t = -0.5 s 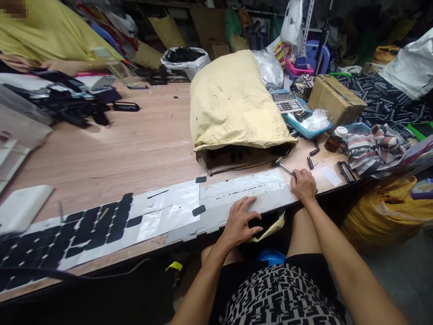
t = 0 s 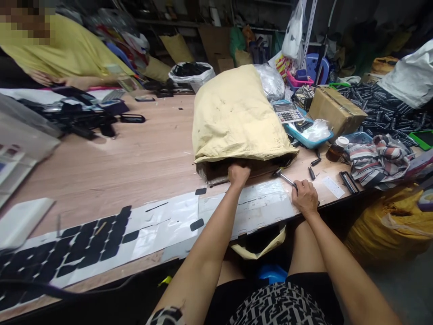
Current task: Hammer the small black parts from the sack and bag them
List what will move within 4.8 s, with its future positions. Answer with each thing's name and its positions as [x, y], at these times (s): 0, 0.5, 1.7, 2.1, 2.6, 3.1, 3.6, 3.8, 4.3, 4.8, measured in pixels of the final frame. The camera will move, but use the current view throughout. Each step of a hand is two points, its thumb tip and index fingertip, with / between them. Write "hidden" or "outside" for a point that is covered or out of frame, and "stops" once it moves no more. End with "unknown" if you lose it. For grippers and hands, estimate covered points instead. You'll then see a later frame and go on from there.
small metal hammer: [289, 181] [288, 181] [287, 190] [278, 203] [277, 195] [286, 179] stops
small black plastic part: hidden hidden [260, 198] [259, 198] [261, 197] [260, 199] [260, 239] hidden hidden hidden
left hand: [252, 163]/[247, 166] [255, 171]/[251, 171] [259, 201]/[261, 197] [259, 201]/[261, 197] [260, 200]/[261, 197] [261, 201]/[260, 197] [259, 239]/[261, 235] [260, 244]/[262, 237] [239, 163]/[236, 166] [258, 195]/[258, 192]
right hand: [295, 188]/[295, 183] [295, 189]/[295, 186] [296, 199]/[292, 192] [289, 212]/[283, 205] [289, 206]/[284, 198] [293, 188]/[291, 181] stops

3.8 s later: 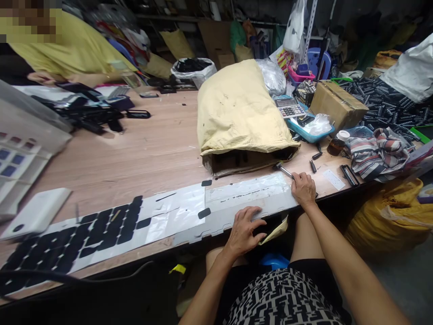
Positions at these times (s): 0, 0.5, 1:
left hand: [263, 232]/[265, 225] [242, 156]/[239, 160] [261, 186]/[260, 183]

